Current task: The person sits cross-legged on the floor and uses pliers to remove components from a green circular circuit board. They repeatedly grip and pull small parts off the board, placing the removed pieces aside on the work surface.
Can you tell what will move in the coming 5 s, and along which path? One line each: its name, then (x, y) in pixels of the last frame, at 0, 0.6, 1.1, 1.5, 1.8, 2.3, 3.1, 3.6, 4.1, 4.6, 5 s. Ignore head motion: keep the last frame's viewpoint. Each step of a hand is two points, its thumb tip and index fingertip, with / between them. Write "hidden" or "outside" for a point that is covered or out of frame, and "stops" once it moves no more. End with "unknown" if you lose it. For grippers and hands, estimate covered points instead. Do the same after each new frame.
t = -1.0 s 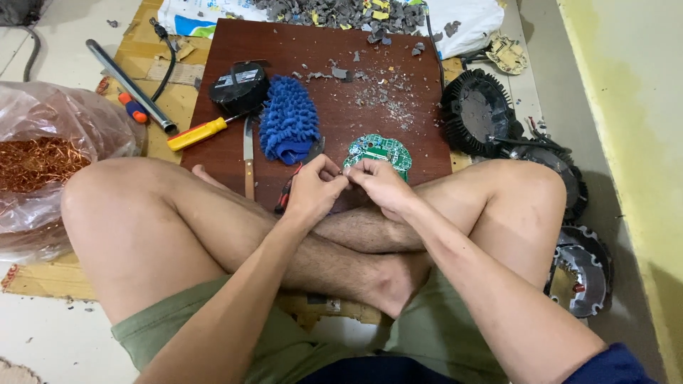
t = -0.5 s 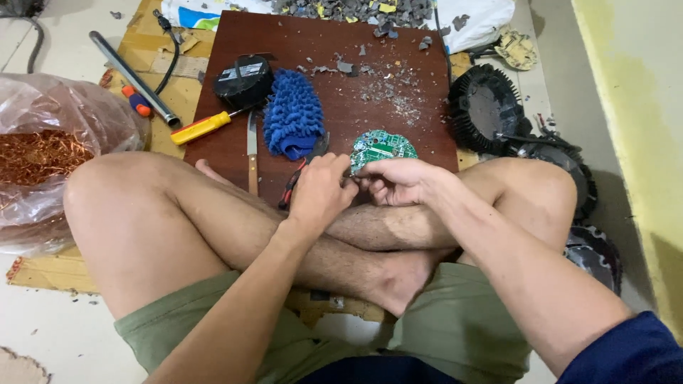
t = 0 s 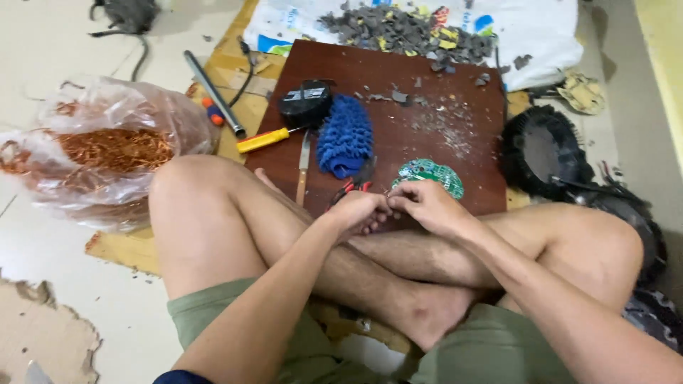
small dark circuit component: (392, 196) (403, 200) (395, 201) (396, 209) (397, 204) (451, 178) hidden hidden hidden hidden hidden
left hand: (389, 208)/(386, 214) (394, 219)/(393, 223) (391, 219)/(391, 225) (386, 217)/(388, 215) (383, 211)/(384, 207) (389, 212)/(389, 210) (383, 210)/(366, 198) (369, 189)/(348, 178) (424, 202)/(415, 184) (448, 210)/(438, 208) (451, 208)/(439, 211)
right hand: (393, 201)/(389, 203) (394, 206)/(396, 213) (392, 201)/(391, 202) (393, 204)/(390, 207) (394, 198)/(395, 200) (453, 170)/(452, 171) (447, 170)/(444, 166) (409, 205)/(409, 190) (616, 181)/(622, 179) (604, 240)/(604, 241) (603, 228)/(606, 232)

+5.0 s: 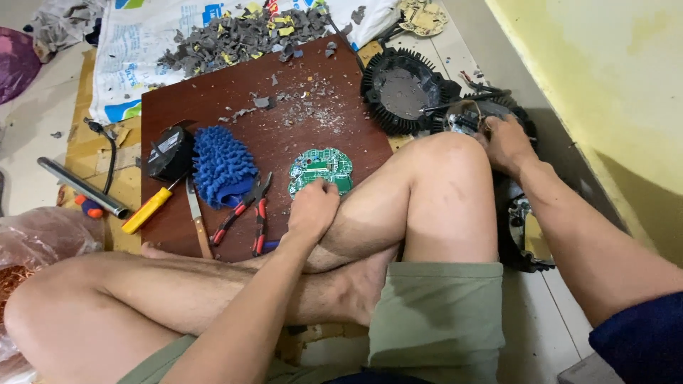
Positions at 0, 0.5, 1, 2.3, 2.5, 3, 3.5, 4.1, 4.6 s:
small copper wire strands: hidden hidden hidden hidden hidden (225, 191) (65, 196) outside hidden
left hand: (332, 187)/(331, 193) (330, 188)/(328, 192) (329, 189)/(328, 195) (325, 191)/(326, 197) (326, 191)/(324, 195) (195, 169)/(233, 160) (31, 200)/(53, 198) outside outside
right hand: (477, 136)/(484, 137) (473, 145)/(480, 145) (482, 130)/(478, 127) (474, 122)/(482, 124) (457, 83)/(473, 93) (224, 197)/(227, 186) (69, 237)/(33, 182) (148, 221)/(140, 183) (217, 186)/(211, 151)

